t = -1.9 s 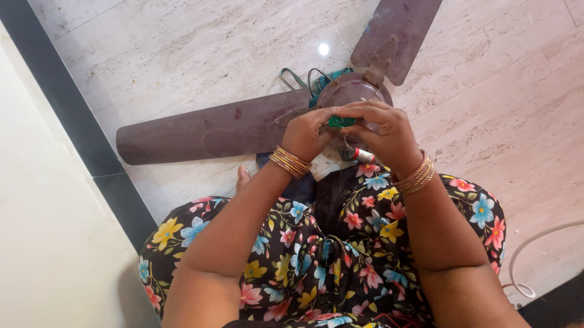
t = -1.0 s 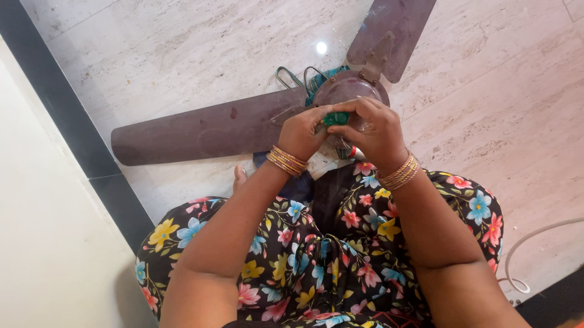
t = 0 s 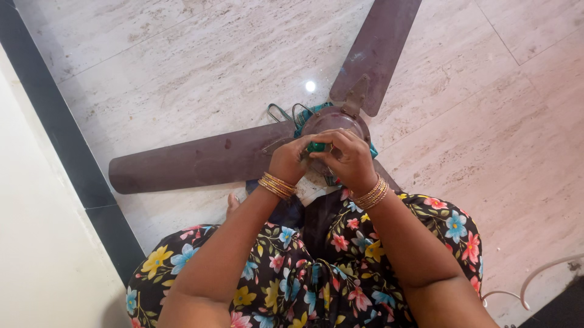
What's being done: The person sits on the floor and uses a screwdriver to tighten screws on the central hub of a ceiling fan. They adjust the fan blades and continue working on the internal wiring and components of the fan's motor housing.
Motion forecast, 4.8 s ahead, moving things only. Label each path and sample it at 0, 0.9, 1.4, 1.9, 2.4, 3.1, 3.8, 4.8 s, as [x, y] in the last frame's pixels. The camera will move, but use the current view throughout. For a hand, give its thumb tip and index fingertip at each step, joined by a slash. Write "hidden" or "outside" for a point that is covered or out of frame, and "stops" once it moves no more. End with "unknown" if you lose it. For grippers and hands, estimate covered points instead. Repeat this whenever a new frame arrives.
green-handled screwdriver: [316, 147] [315, 149] [316, 149] [317, 147] [320, 145] [320, 144] [368, 135] [368, 135]
left hand: [315, 154]/[318, 136] [316, 153]/[318, 134] [315, 154]/[315, 142] [317, 153]/[319, 135] [318, 151]/[320, 138] [320, 151]/[320, 138] [299, 192]/[298, 191] [281, 189]/[282, 185]
right hand: [313, 154]/[315, 138] [313, 154]/[309, 141] [312, 156]/[306, 139] [310, 152]/[312, 138] [310, 152]/[312, 134] [314, 152]/[317, 133] [379, 111]/[396, 85] [375, 110]/[388, 85]

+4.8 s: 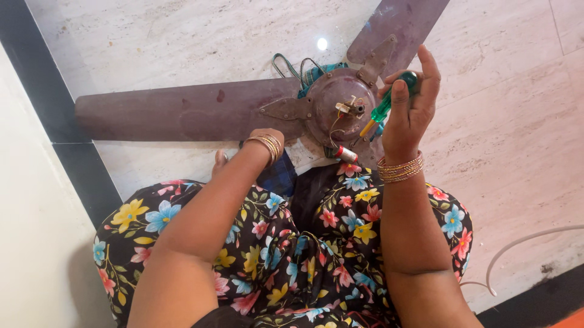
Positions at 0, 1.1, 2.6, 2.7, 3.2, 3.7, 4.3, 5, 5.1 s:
green-handled screwdriver: [384, 108] [377, 111] hidden [362, 108] [361, 109] [362, 108] [353, 112] stops
brown ceiling fan blade: [189, 112] [190, 96] [183, 93] [184, 93] [185, 90] [188, 105] [182, 106] stops
left hand: [270, 151]/[271, 148] [280, 104]/[291, 80] [287, 114]/[301, 96] [285, 112]/[299, 96] [288, 115]/[299, 97] [289, 116]/[297, 98] [291, 114]/[301, 96] [255, 89]/[252, 73] [254, 91]/[251, 81]
right hand: [400, 81]/[421, 54] [389, 82]/[405, 53] unknown

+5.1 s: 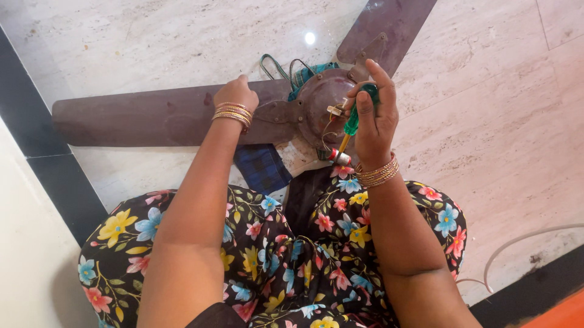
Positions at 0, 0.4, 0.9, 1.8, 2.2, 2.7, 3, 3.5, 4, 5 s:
green-handled screwdriver: [352, 122] [349, 122] [348, 123] [394, 212] [436, 292] [431, 222] [440, 124] [408, 102] [404, 102] [347, 92]
brown ceiling fan blade: [172, 118] [172, 116] [172, 115] [166, 113] [182, 102] stops
left hand: [247, 91]/[243, 81] [255, 89]/[250, 85] [256, 87]/[250, 84] [256, 84]/[253, 83] [258, 79]/[255, 73] [263, 66]/[269, 58] [285, 92]/[289, 83] [298, 103]/[296, 96] [299, 103]/[293, 99] [298, 99]/[295, 94]
right hand: [364, 93]/[370, 64] [358, 95]/[365, 66] [355, 95]/[363, 66] [384, 229]/[386, 215] [364, 257]/[377, 241] [386, 229]/[418, 201] [411, 113]/[450, 79] [387, 87]/[411, 57] [384, 90]/[404, 58] [357, 81]/[361, 81]

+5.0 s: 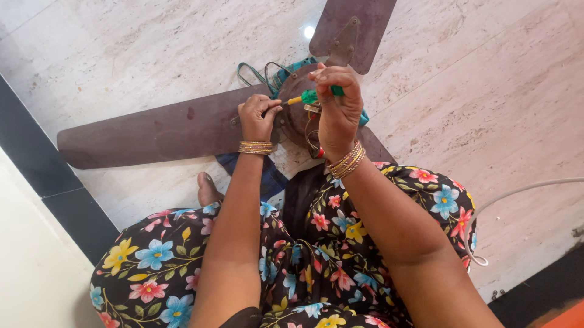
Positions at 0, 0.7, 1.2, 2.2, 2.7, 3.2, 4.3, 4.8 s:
green-handled screwdriver: [311, 97] [297, 87] [291, 89] [284, 95] [268, 97] [272, 94] [275, 94] [287, 83]
left hand: [282, 106]/[278, 102] [282, 107]/[280, 100] [282, 107]/[279, 101] [281, 108]/[280, 102] [283, 106]/[279, 104] [281, 106]/[269, 88] [275, 104]/[277, 85] [284, 110]/[278, 104]
right hand: [319, 84]/[322, 84] [304, 84]/[304, 56] [293, 86]/[299, 62] [275, 104]/[282, 78] [269, 108]/[262, 79] [266, 105]/[272, 80] [272, 104]/[263, 76] [277, 85]/[294, 54]

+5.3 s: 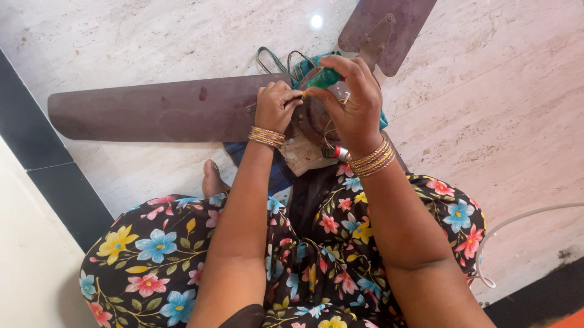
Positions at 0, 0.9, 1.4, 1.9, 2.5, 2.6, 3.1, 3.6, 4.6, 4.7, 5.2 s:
left hand: [303, 101]/[301, 96] [314, 104]/[305, 85] [312, 98]/[316, 88] [314, 98]/[315, 92] [313, 100]/[314, 91] [312, 100]/[314, 91] [313, 99]/[314, 90] [313, 99]/[312, 90] stops
right hand: [306, 87]/[324, 56] [328, 85]/[308, 60] [312, 102]/[312, 66] [319, 95]/[315, 66] [318, 97]/[314, 69] [318, 97]/[314, 71] [318, 97]/[314, 71] [314, 98]/[316, 73] [309, 98]/[321, 75] [308, 98]/[318, 76] [304, 99]/[315, 78]

